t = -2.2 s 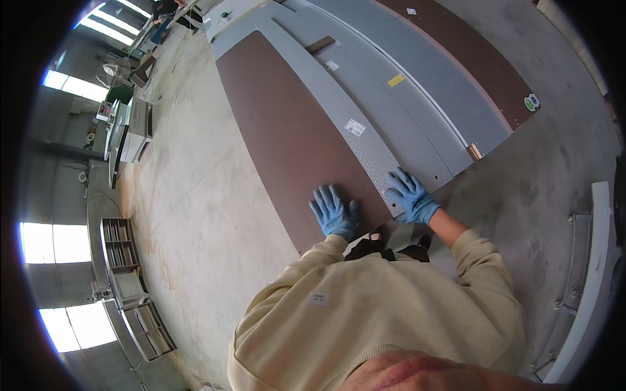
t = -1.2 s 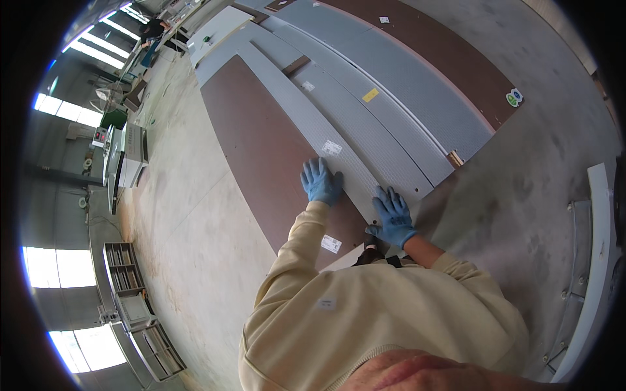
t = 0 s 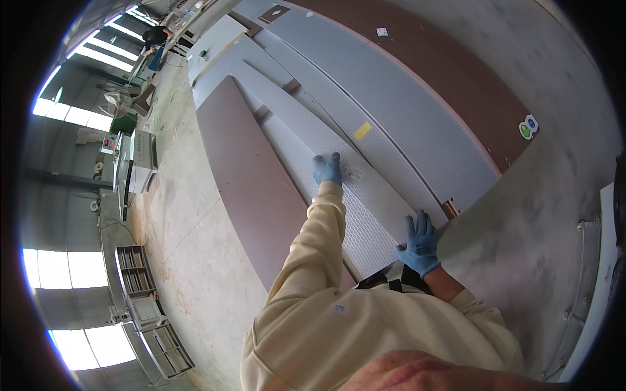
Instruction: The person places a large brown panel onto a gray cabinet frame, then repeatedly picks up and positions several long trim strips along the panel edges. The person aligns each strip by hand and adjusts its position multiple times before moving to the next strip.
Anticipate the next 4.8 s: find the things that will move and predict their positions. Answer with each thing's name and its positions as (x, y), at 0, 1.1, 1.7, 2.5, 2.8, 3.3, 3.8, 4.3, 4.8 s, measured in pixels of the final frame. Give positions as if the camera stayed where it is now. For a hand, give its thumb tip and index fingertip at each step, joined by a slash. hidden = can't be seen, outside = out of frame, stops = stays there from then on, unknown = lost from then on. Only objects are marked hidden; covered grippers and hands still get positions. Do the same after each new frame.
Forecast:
narrow gray textured panel: (321, 145) (370, 139) (378, 146) (364, 125) (364, 123) (372, 132) (396, 142) (390, 146) (382, 147)
left hand: (335, 154)/(322, 156) (360, 135)/(346, 134) (361, 134)/(347, 132) (359, 137)/(351, 129) (358, 135)/(351, 128) (359, 134)/(346, 123) (439, 238)/(437, 197) (434, 229)/(434, 194) (429, 222)/(430, 188)
right hand: (401, 246)/(408, 217) (420, 239)/(437, 220) (427, 238)/(451, 221) (426, 238)/(449, 217) (425, 237)/(448, 218) (423, 239)/(451, 217) (433, 249)/(457, 235) (439, 271)/(459, 261) (449, 301)/(460, 299)

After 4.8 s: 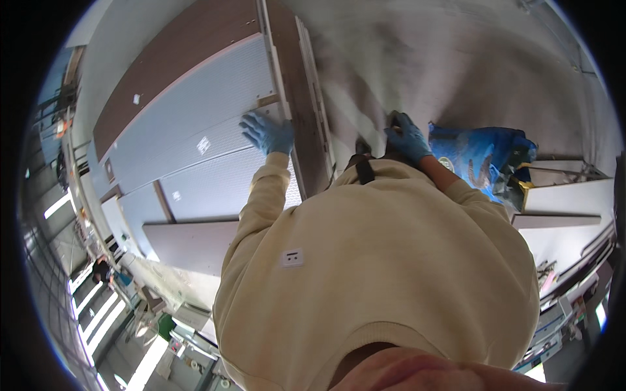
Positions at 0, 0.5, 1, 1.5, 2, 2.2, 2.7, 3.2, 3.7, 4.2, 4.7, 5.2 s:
narrow gray textured panel: (194, 151) (193, 149) (192, 148) (192, 149) (192, 146) (192, 146) (192, 147) (192, 147) (192, 147) (192, 147) (186, 150) (175, 153)
left hand: (285, 121)/(249, 112) (283, 123)/(245, 114) (284, 122)/(247, 113) (287, 125)/(249, 114) (290, 123)/(249, 113) (290, 123)/(250, 117) (302, 135)/(269, 125) (298, 147)/(262, 140) (293, 139)/(260, 131) (295, 135)/(262, 129) (290, 123)/(261, 117) (264, 125)/(237, 119)
right hand: (386, 130)/(396, 115) (411, 116)/(418, 104) (413, 110)/(421, 100) (398, 112)/(403, 107) (391, 110)/(397, 105) (385, 113)/(393, 108) (407, 111)/(409, 104) (421, 119)/(427, 115) (418, 120)/(425, 118) (411, 118)/(417, 110) (324, 111)/(316, 99) (294, 131)/(274, 131)

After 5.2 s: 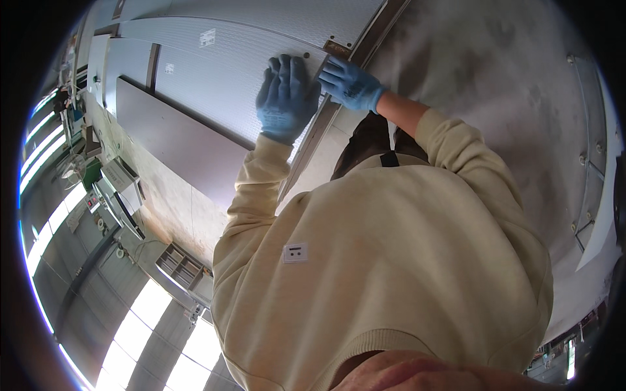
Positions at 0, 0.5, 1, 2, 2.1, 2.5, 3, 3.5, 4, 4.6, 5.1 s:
narrow gray textured panel: (198, 35) (194, 34) (201, 32) (218, 38) (218, 38) (214, 36) (217, 37) (222, 32) (223, 39) (214, 34) (214, 34)
left hand: (316, 79)/(296, 55) (312, 74)/(293, 53) (322, 73)/(303, 52) (292, 73)/(272, 58) (254, 60)/(225, 63) (243, 40)/(211, 56) (245, 36)/(213, 53) unknown
right hand: (333, 92)/(315, 78) (330, 84)/(314, 77) (333, 97)/(314, 77) (377, 100)/(374, 79) (361, 92)/(358, 68) (321, 101)/(322, 64) (326, 96)/(324, 65) (329, 85)/(341, 92) (330, 94)/(338, 94) (369, 86)/(378, 95) (482, 162)/(477, 161)

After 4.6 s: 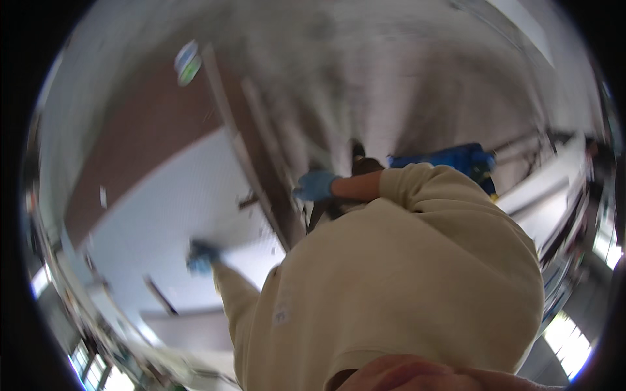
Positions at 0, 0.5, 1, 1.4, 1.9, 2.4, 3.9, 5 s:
long plain brown trim strip: (536, 203) (536, 203) (539, 207) (541, 197) (504, 181) (421, 266) (188, 279) (188, 281)
left hand: (196, 242)/(195, 249) (347, 97)/(335, 75) (432, 95)/(429, 83) (507, 133)/(506, 127) (510, 188)/(496, 190) (429, 270)/(415, 268) (209, 255)/(201, 264) (212, 262)/(211, 251)
right hand: (293, 194)/(305, 189) (411, 139)/(410, 141) (496, 222)/(502, 241) (491, 198)/(485, 213) (416, 144)/(410, 172) (389, 106)/(359, 114) (307, 227)/(292, 204) (319, 225)/(324, 224)

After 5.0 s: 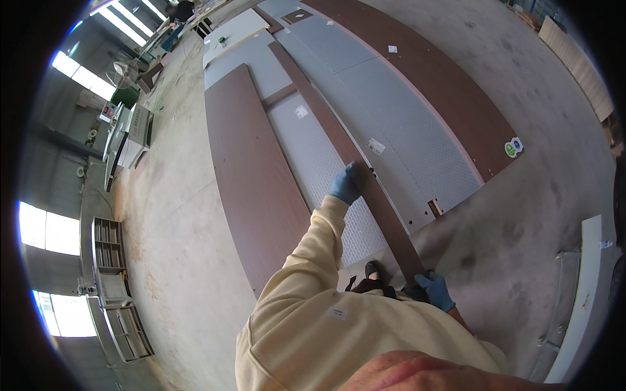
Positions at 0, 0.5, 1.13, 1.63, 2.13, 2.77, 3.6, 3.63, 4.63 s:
long plain brown trim strip: (337, 137) (345, 131) (346, 139) (342, 137) (349, 149) (345, 145) (330, 121) (329, 123) (340, 140)
left hand: (356, 167)/(362, 165) (363, 162)/(371, 160) (348, 160)/(335, 159) (351, 159)/(330, 145) (348, 148)/(326, 134) (342, 141)/(322, 129) (344, 146)/(326, 135) (345, 147)/(326, 135) (352, 349)/(338, 364)
right hand: (418, 275)/(414, 278) (427, 269)/(426, 267) (404, 259)/(401, 262) (399, 252)/(394, 258) (394, 240)/(390, 250) (385, 226)/(382, 237) (385, 225)/(388, 237) (384, 225)/(389, 236) (386, 266)/(379, 264)

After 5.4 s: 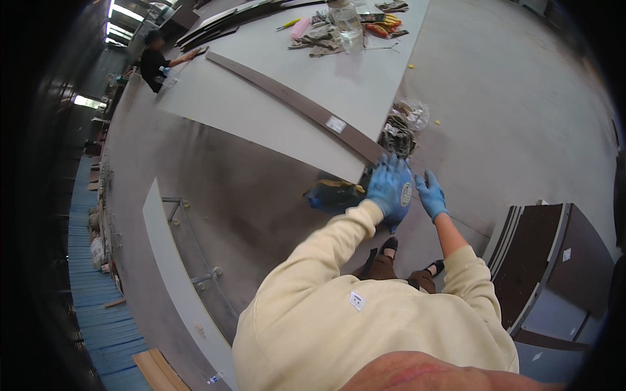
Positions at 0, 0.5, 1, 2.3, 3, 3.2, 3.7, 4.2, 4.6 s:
long brown trim strip with white label: (298, 101) (326, 153) (409, 183) hidden hidden hidden hidden hidden hidden
left hand: (400, 186)/(400, 159) (320, 158)/(328, 160) (367, 139)/(389, 144) (557, 322)/(537, 332) (545, 319)/(560, 314) (541, 317)/(558, 314) (546, 322)/(562, 318) (541, 328)/(555, 328) (538, 329)/(555, 329)
right hand: (418, 177)/(422, 175) (413, 242)/(419, 249) (443, 284)/(448, 286) (436, 288)/(418, 283) (454, 284)/(444, 276) (447, 268)/(445, 261) (469, 281)/(466, 274) (472, 319)/(458, 310) (483, 328)/(477, 312)

